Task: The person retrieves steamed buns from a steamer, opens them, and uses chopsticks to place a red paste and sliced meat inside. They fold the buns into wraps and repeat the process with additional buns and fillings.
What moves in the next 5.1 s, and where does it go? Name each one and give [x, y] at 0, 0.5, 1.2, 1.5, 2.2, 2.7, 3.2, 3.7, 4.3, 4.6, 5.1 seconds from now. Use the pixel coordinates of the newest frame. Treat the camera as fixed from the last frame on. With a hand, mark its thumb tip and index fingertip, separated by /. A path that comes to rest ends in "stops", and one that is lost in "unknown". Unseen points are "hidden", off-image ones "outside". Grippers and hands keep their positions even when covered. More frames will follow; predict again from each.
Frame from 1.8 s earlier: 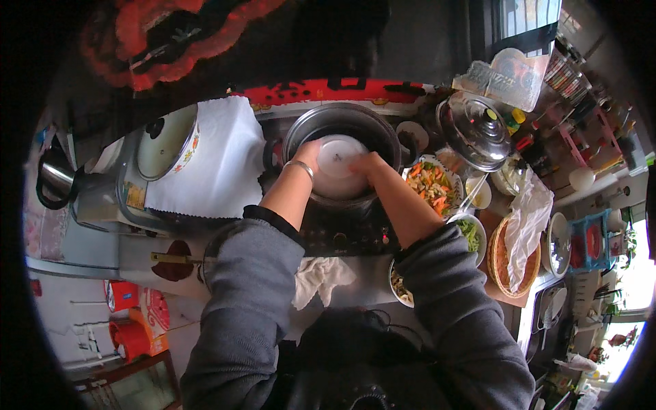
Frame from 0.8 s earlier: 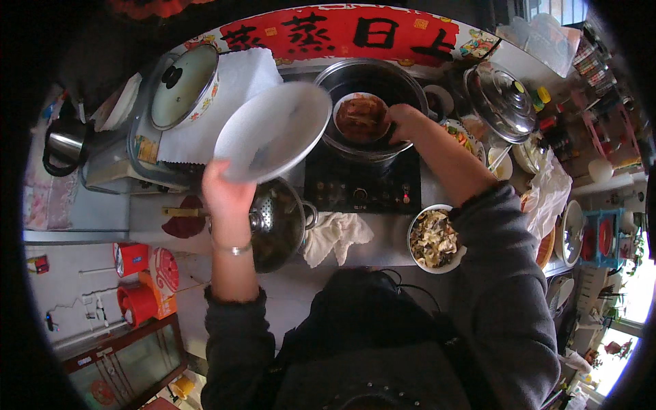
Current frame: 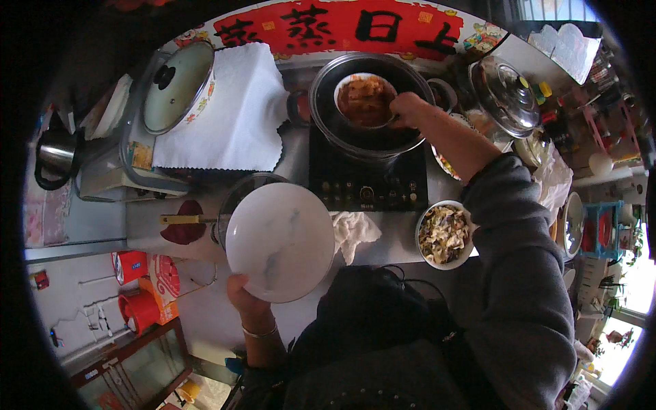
white plate: [280, 242] [379, 230] [540, 289] [532, 286] [528, 266] [530, 259] [530, 259] [530, 259] [530, 259] [531, 263] [559, 265]
white bowl for steamed pork: [366, 100] [480, 117] [570, 271] [558, 281] [544, 262] [540, 266] [541, 266] [535, 245] [525, 227] [523, 229] [525, 233]
wicker basket with white cloth: [548, 195] [548, 195] [548, 195] [548, 195] [548, 195] [550, 228] [571, 196] [564, 174] stops
left hand: [239, 276]/[251, 249] [336, 246]/[346, 219] [540, 282]/[544, 272] [534, 279]/[540, 267] [531, 262]/[532, 249] [513, 242]/[510, 241] [540, 199]/[539, 199] [542, 187]/[537, 188] [516, 232]/[514, 220] [514, 234]/[514, 223] [515, 234]/[509, 222]
right hand: [393, 114]/[391, 112] [499, 131]/[493, 126] [571, 288]/[570, 276] [558, 294]/[557, 287] [543, 276]/[543, 270] [542, 283]/[542, 274] [544, 281]/[543, 274] [540, 264]/[539, 255] [531, 257]/[530, 251] [524, 285]/[526, 282] [562, 291]/[564, 287]

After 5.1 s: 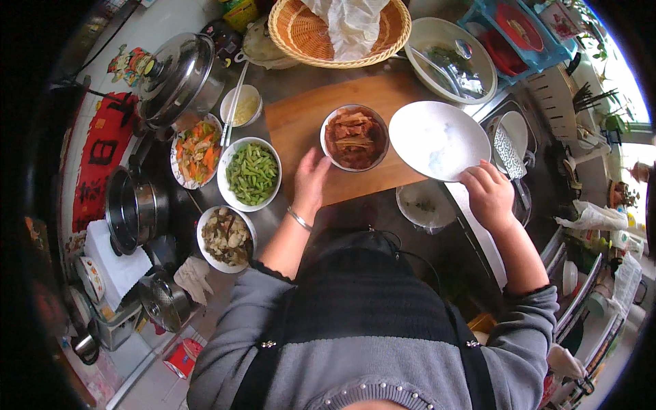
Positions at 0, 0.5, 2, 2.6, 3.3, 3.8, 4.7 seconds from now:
white plate: [440, 140] [334, 118] [431, 154] [534, 194] [586, 193] [515, 177] [387, 147]
white bowl for steamed pork: [355, 137] [355, 137] hidden hidden [599, 202] [525, 184] [388, 147]
left hand: [327, 158]/[319, 146] [294, 119]/[295, 109] [425, 141]/[424, 137] [541, 190]/[534, 179] [588, 170]/[599, 186] [498, 160]/[505, 167] [357, 136]/[362, 139]
right hand: [466, 183]/[463, 176] [379, 114]/[373, 116] [465, 175]/[449, 154] [550, 219]/[542, 199] [595, 209]/[601, 238] [533, 194]/[541, 214] [407, 159]/[404, 166]

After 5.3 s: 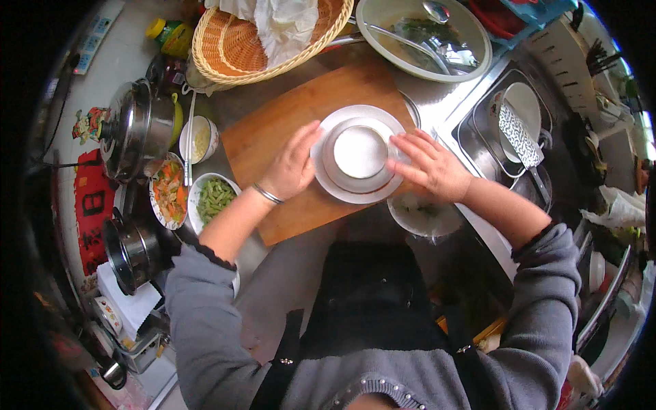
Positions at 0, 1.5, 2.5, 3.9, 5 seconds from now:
white bowl for steamed pork: [360, 154] [310, 131] [281, 138] [540, 227] [530, 206]
steel steamer lid with yellow knob: [123, 131] [123, 131] [123, 131] [123, 131] [133, 121]
left hand: [321, 163]/[322, 125] [282, 126]/[290, 115] [256, 167]/[295, 136] [421, 248]/[428, 228] [125, 120]/[113, 118]
right hand: [411, 181]/[387, 160] [405, 198]/[418, 172] [326, 202]/[326, 164] [543, 244]/[542, 238] [472, 198]/[462, 202]

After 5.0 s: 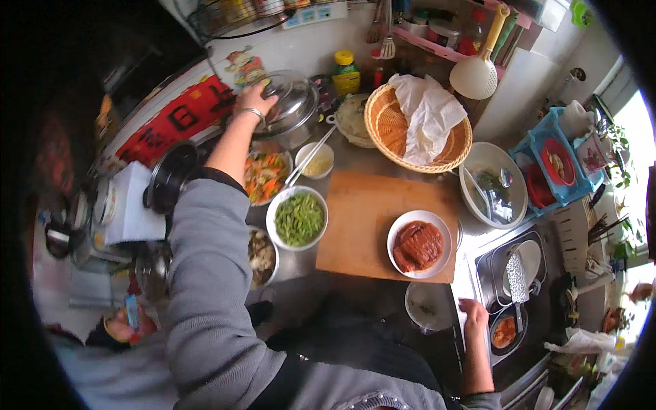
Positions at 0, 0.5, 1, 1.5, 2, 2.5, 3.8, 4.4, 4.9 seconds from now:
steel steamer lid with yellow knob: [281, 102] [282, 105] [260, 137] [317, 224] [335, 221] stops
folded steamed bun: hidden hidden hidden [281, 128] [281, 128] [283, 130] [464, 310] [449, 347] [415, 328]
left hand: [279, 97]/[269, 83] [282, 84]/[277, 81] [255, 116]/[252, 108] [337, 220]/[335, 214] [363, 227]/[356, 213] [277, 156]/[266, 150] [428, 303]/[451, 280] [434, 326]/[449, 318] [397, 302]/[422, 302]
right hand: [472, 302]/[463, 305] [374, 191]/[371, 188] [363, 176]/[361, 169] [369, 187]/[368, 188] [366, 185]/[368, 178] [273, 122]/[284, 114] [484, 306]/[477, 288] [460, 337]/[470, 328] [470, 301]/[470, 291]

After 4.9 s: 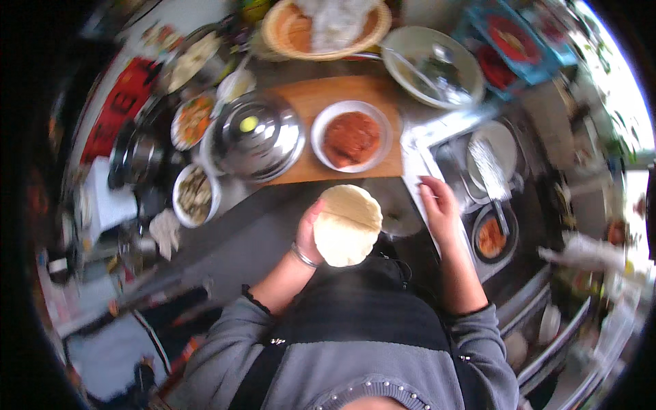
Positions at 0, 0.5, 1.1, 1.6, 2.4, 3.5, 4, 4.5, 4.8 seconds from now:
folded steamed bun: [347, 225] [274, 238] [217, 249] [227, 224] [298, 221] [356, 201] [358, 198] [348, 208] [351, 204]
pair of metal chopsticks: [228, 89] [228, 89] [240, 86] [333, 67] [420, 177] [424, 127] [409, 149] [404, 140] [414, 123]
slice of red pork: hidden hidden hidden hidden hidden [367, 150] [355, 187] [347, 199] [350, 194]
left hand: [319, 197]/[355, 196] [240, 234]/[263, 208] [194, 248]/[205, 229] [203, 214]/[222, 199] [270, 205]/[299, 194] [334, 186]/[357, 177] [331, 182]/[359, 171] [321, 194]/[347, 184] unknown
right hand: [420, 190]/[421, 179] [326, 114]/[323, 109] [239, 90]/[238, 83] [347, 55]/[343, 59] [424, 171]/[419, 170] [436, 105]/[427, 120] [403, 127]/[403, 141] [395, 136]/[399, 139] [414, 106]/[412, 118]

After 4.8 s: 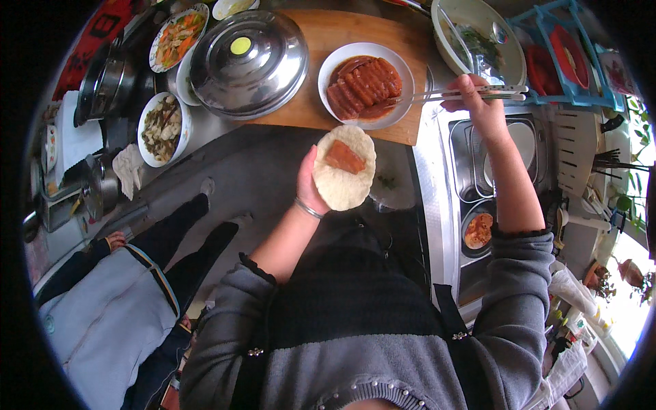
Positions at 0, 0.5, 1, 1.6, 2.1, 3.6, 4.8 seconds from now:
folded steamed bun: [349, 166] [359, 160] [365, 145] [341, 149] [322, 154] [350, 103] [348, 110]
pair of metal chopsticks: [456, 95] [451, 112] [439, 145] [462, 99] [391, 32] [443, 86] [448, 122]
slice of red pork: [349, 153] [358, 144] [360, 140] [337, 143] [317, 146] hidden [341, 111]
slice of red pork: [377, 109] [366, 115] [367, 132] [342, 137] [327, 141] [350, 103] [348, 102]
slice of red pork: hidden hidden hidden hidden [342, 65] [346, 85] [353, 89]
right hand: [461, 76]/[449, 87] [490, 89]/[469, 102] [467, 126]/[448, 138] [477, 81]/[460, 87] [378, 17]/[386, 27] [482, 58]/[459, 75] [471, 109]/[448, 115]

